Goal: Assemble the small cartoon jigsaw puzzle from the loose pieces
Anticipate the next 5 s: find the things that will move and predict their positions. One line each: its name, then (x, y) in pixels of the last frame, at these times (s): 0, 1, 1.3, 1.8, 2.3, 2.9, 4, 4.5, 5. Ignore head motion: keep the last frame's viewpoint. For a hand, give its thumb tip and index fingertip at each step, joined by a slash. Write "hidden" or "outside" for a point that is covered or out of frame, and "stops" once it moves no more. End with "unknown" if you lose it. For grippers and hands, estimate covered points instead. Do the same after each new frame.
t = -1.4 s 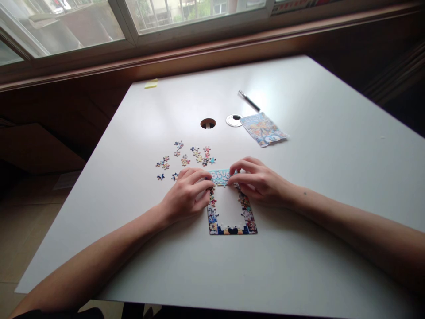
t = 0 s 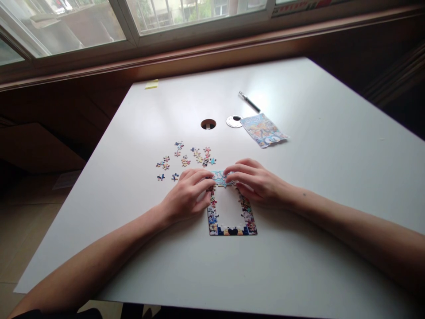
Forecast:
left hand: (208, 192)/(218, 186) (217, 231)/(218, 181) (217, 229)/(219, 180) (189, 173)/(187, 177) (180, 164)/(180, 168) (159, 154)/(164, 150) (159, 166)/(164, 163) (159, 166)/(164, 166) (158, 167)/(162, 166)
right hand: (240, 185)/(227, 184) (248, 225)/(234, 174) (248, 226)/(234, 175) (263, 185)/(277, 194) (268, 177)/(286, 192) (264, 182)/(283, 192) stops

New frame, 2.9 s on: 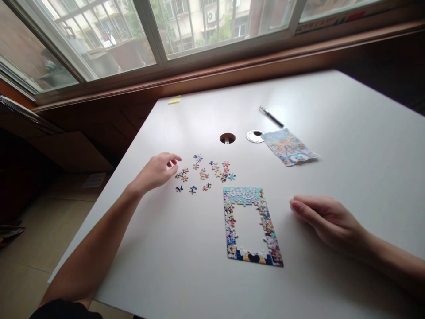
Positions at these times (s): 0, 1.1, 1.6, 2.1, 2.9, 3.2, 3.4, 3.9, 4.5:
left hand: (179, 166)/(184, 163) (178, 177)/(183, 175) (178, 178)/(183, 178) stops

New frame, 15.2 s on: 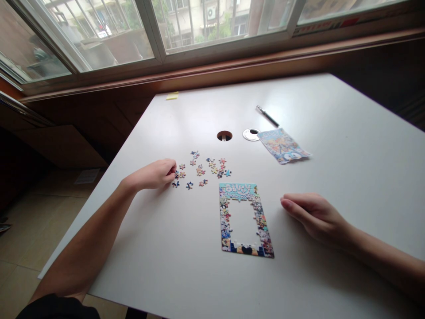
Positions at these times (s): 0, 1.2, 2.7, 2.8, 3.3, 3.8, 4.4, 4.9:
yellowish jigsaw piece: (214, 171) (214, 171) (214, 171) (214, 171) (214, 171) (214, 171) (214, 171) (208, 184)
left hand: (172, 175)/(170, 176) (173, 175)/(171, 177) (171, 160)/(169, 162) (169, 161)/(167, 162) (168, 163)/(166, 164) (168, 164)/(166, 165) (198, 178)/(207, 172) (207, 186)/(207, 189)

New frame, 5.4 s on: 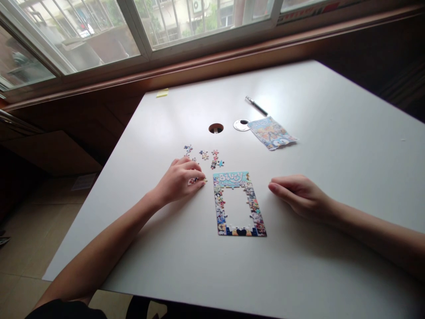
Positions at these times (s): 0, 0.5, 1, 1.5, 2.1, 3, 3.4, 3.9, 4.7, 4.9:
yellowish jigsaw piece: (205, 181) (207, 183) (225, 189) stops
left hand: (204, 182)/(205, 182) (205, 183)/(205, 184) (222, 190)/(223, 188) (224, 191)/(223, 190) (219, 197)/(228, 193) (218, 197)/(228, 191) (217, 197)/(227, 192) (215, 202)/(217, 205) (205, 216)/(203, 217) (206, 216)/(204, 217)
right hand: (270, 187)/(294, 196) (269, 188)/(294, 196) (260, 207)/(247, 193) (256, 214)/(238, 192) (259, 208)/(244, 192) (258, 209)/(243, 191) (258, 208)/(244, 192) (259, 210)/(244, 192) (264, 194)/(265, 194) (265, 194)/(266, 194)

